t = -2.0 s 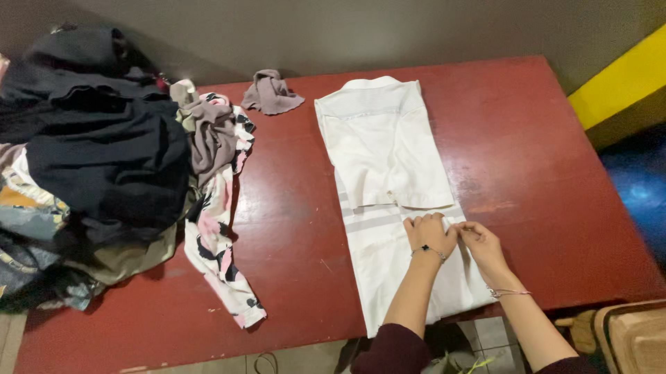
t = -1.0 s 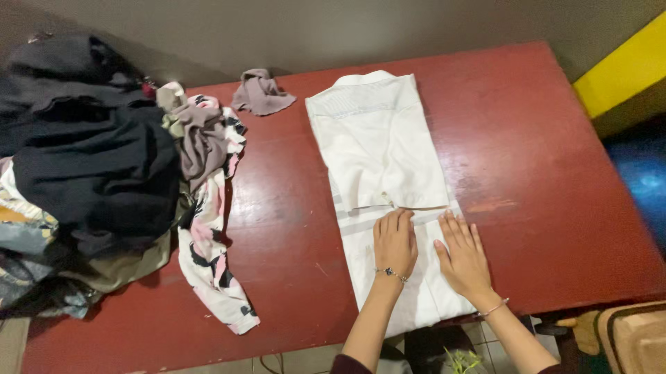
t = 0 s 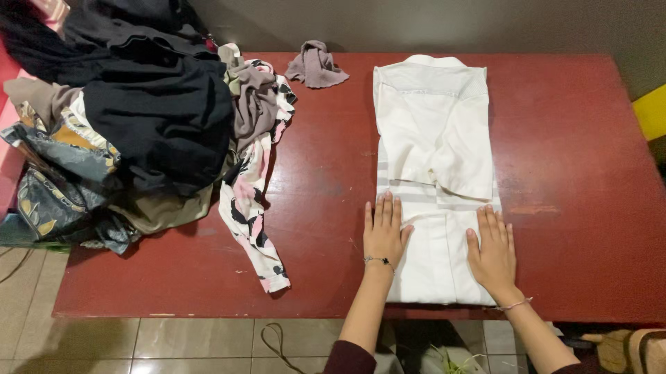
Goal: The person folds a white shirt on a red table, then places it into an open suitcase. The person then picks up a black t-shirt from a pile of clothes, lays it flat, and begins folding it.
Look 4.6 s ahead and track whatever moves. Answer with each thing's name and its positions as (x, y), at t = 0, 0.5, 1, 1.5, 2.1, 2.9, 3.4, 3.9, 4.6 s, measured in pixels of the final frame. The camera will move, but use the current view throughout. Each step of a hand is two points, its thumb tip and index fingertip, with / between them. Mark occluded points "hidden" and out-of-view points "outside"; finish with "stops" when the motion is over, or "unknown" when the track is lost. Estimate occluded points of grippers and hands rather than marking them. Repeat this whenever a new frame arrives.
white collared shirt: (436, 180) (434, 167) (434, 164) (434, 168) (432, 172) (434, 167) (431, 170) (431, 176) (431, 160)
left hand: (412, 225)/(395, 197) (409, 212)/(393, 185) (384, 206)/(373, 200) (389, 212)/(384, 202) (393, 252)/(378, 239) (412, 240)/(399, 208) (364, 234)/(380, 220) (371, 233)/(382, 230) (384, 199)/(378, 193)
right hand: (469, 233)/(482, 209) (465, 216)/(477, 191) (465, 214)/(475, 191) (411, 220)/(403, 188) (394, 205)/(402, 201) (440, 224)/(453, 195) (508, 256)/(486, 237) (498, 259)/(487, 242) (496, 198)/(493, 201)

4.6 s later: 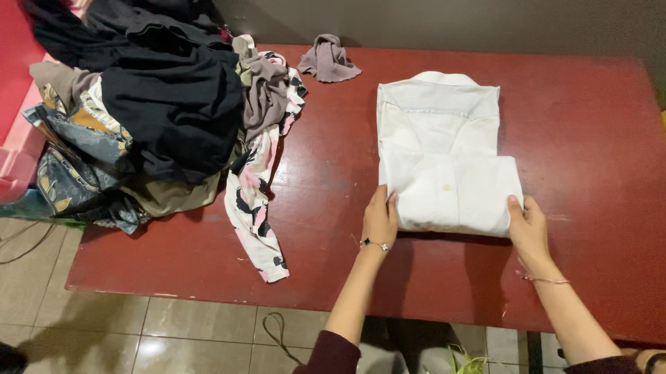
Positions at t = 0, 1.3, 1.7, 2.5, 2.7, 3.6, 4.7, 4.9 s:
left hand: (393, 195)/(388, 189) (387, 200)/(378, 198) (392, 201)/(370, 188) (444, 189)/(426, 159) (449, 194)/(417, 160) (384, 197)/(379, 191) (434, 193)/(428, 166) (435, 192)/(428, 166)
right hand: (510, 200)/(506, 202) (493, 197)/(498, 209) (507, 177)/(513, 175) (446, 185)/(452, 158) (457, 186)/(464, 161) (389, 172)/(395, 169) (481, 177)/(500, 155) (448, 188)/(454, 162)

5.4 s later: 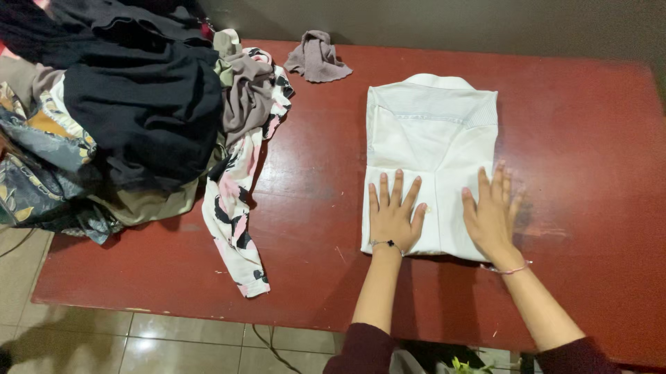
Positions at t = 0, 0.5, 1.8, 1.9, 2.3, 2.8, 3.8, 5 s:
white collared shirt: (431, 168) (430, 167) (424, 188) (431, 186) (438, 184) (433, 186) (436, 172) (442, 191)
left hand: (424, 205)/(417, 178) (398, 195)/(379, 167) (429, 236)/(415, 204) (435, 233)/(427, 200) (352, 214)/(376, 199) (361, 215)/(376, 211) (387, 180)/(373, 182) (439, 194)/(414, 163)
right hand: (464, 190)/(483, 167) (470, 206)/(487, 179) (451, 221)/(464, 195) (438, 226)/(440, 198) (509, 225)/(487, 206) (493, 243)/(484, 221) (499, 169)/(503, 172) (482, 171)/(487, 144)

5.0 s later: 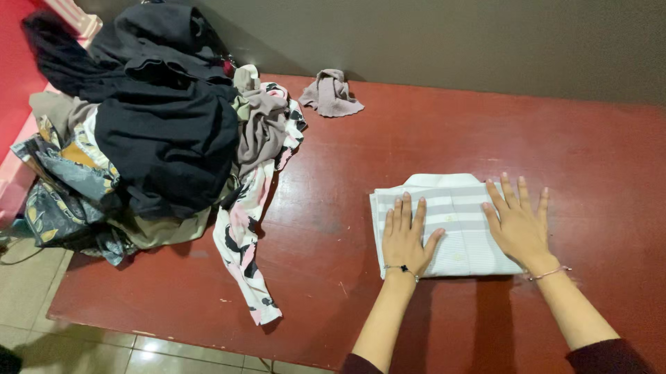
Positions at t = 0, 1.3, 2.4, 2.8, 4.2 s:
left hand: (444, 230)/(420, 198) (449, 223)/(437, 191) (432, 217)/(411, 188) (425, 218)/(403, 189) (396, 203)/(378, 196)
right hand: (488, 208)/(493, 181) (467, 224)/(485, 194) (463, 214)/(480, 188) (481, 217)/(484, 218) (503, 223)/(532, 220)

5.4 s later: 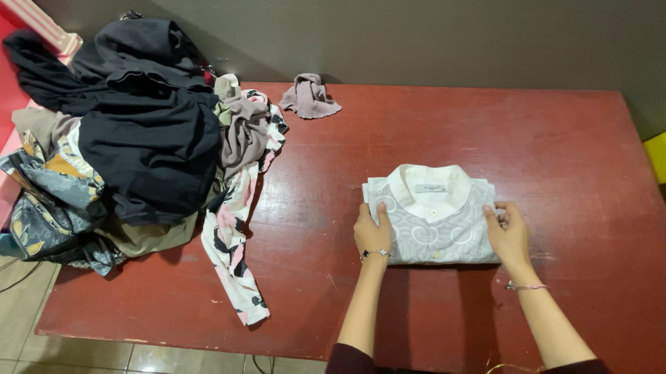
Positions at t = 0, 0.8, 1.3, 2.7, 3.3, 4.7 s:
white collared shirt: (432, 217) (435, 217) (445, 261) (433, 261) (433, 232) (443, 238)
left hand: (383, 203)/(373, 209) (425, 221)/(417, 194) (444, 262)/(425, 255) (463, 199)/(466, 185) (475, 221)/(479, 195) (423, 236)/(412, 205)
right hand: (489, 208)/(495, 210) (493, 199)/(495, 193) (472, 211)/(468, 208) (490, 226)/(492, 216) (473, 231)/(481, 206) (427, 215)/(428, 199)

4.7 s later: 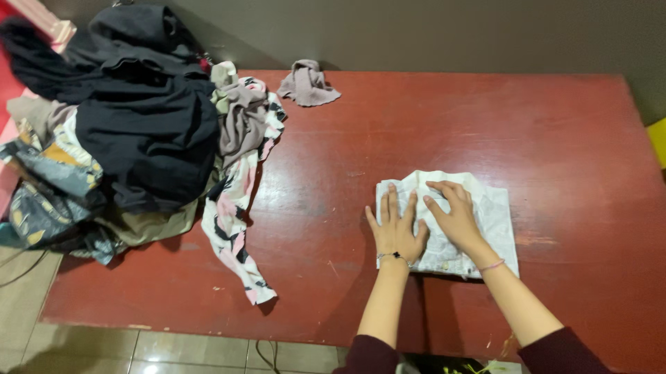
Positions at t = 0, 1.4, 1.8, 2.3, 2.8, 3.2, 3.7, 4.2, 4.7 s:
white collared shirt: (444, 224) (445, 228) (447, 229) (445, 230) (444, 225) (453, 241) (452, 257) (456, 268) (499, 309)
left hand: (424, 223)/(413, 192) (423, 220)/(403, 185) (424, 218)/(401, 185) (425, 221)/(398, 191) (400, 233)/(379, 207) (395, 251)/(386, 215) (392, 258)/(384, 232) (392, 261)/(387, 239) (432, 275)/(428, 256)
right hand: (427, 202)/(429, 185) (470, 214)/(479, 189) (471, 215)/(480, 189) (480, 227)/(482, 194) (500, 243)/(512, 220) (505, 263)/(515, 254) (502, 292)/(523, 286) (502, 310)/(516, 304) (553, 358)/(563, 344)

